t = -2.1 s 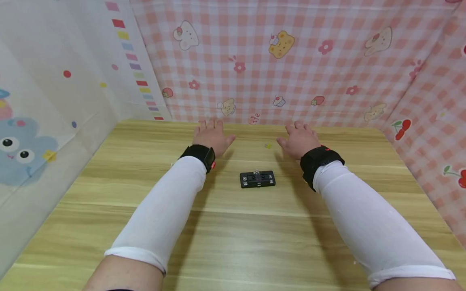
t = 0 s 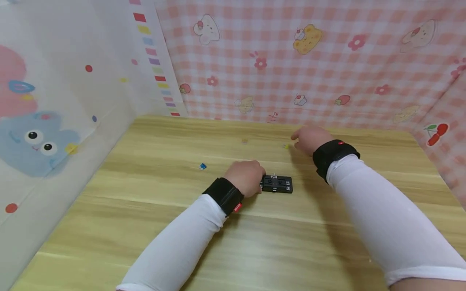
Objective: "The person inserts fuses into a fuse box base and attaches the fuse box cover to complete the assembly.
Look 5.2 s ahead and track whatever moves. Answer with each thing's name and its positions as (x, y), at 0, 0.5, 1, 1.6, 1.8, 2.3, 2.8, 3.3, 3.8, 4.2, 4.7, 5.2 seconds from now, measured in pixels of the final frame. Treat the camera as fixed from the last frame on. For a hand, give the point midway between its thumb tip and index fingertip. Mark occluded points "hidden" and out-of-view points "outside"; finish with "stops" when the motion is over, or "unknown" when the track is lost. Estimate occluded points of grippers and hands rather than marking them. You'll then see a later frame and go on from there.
yellow blade fuse: hidden hidden hidden hidden hidden (278, 156) (273, 168) (268, 176) hidden hidden hidden hidden
right hand: (291, 143) (284, 146) (285, 149) (285, 148) (284, 147) (275, 154) (269, 166) (267, 174) stops

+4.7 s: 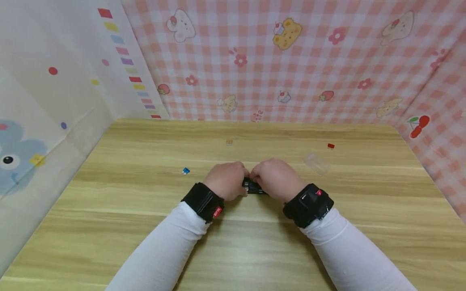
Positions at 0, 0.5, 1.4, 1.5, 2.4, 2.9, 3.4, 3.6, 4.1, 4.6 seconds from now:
right hand: (250, 178) (251, 179) (251, 180) (252, 180) (256, 168) (312, 136) (326, 139) (325, 142) stops

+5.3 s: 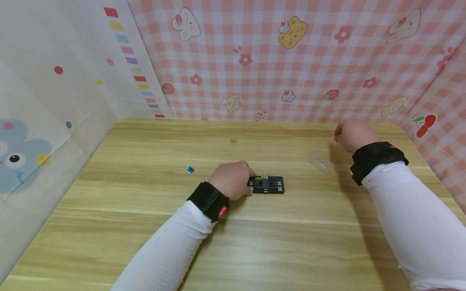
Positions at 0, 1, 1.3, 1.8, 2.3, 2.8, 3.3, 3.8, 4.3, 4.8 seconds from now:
red blade fuse: (336, 138) (310, 140) (300, 146) (291, 153) (279, 163) (274, 171) (275, 178) stops
right hand: (329, 138) (304, 140) (295, 147) (286, 153) (275, 163) (272, 171) (269, 176) stops

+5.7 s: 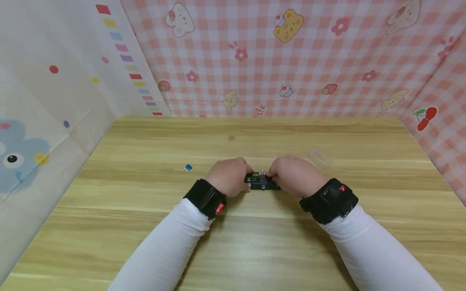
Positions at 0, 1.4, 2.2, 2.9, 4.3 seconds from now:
left hand: (250, 182) (251, 181) (251, 181) (242, 159) (232, 140)
right hand: (267, 178) (275, 184) stops

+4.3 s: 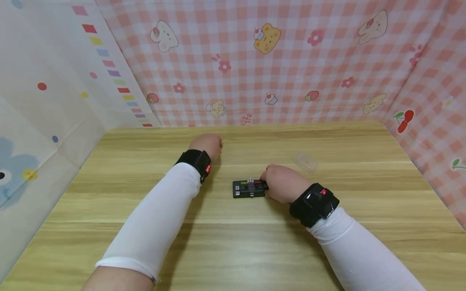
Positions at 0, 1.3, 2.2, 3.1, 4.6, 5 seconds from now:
pale orange blade fuse: hidden hidden hidden (226, 152) (238, 179) (242, 185)
left hand: (220, 147) (217, 147) (216, 148) (226, 151) (237, 178) (241, 184)

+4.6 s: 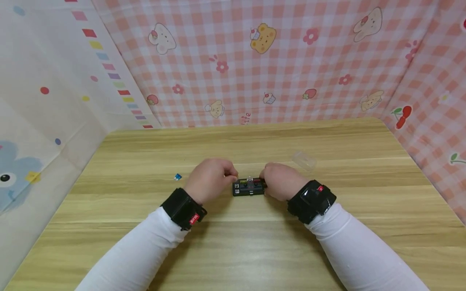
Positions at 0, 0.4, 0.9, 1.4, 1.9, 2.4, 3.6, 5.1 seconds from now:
pale orange blade fuse: (237, 178) (241, 183) (245, 186) (244, 186) hidden hidden hidden hidden
left hand: (236, 177) (240, 182) (243, 185) stops

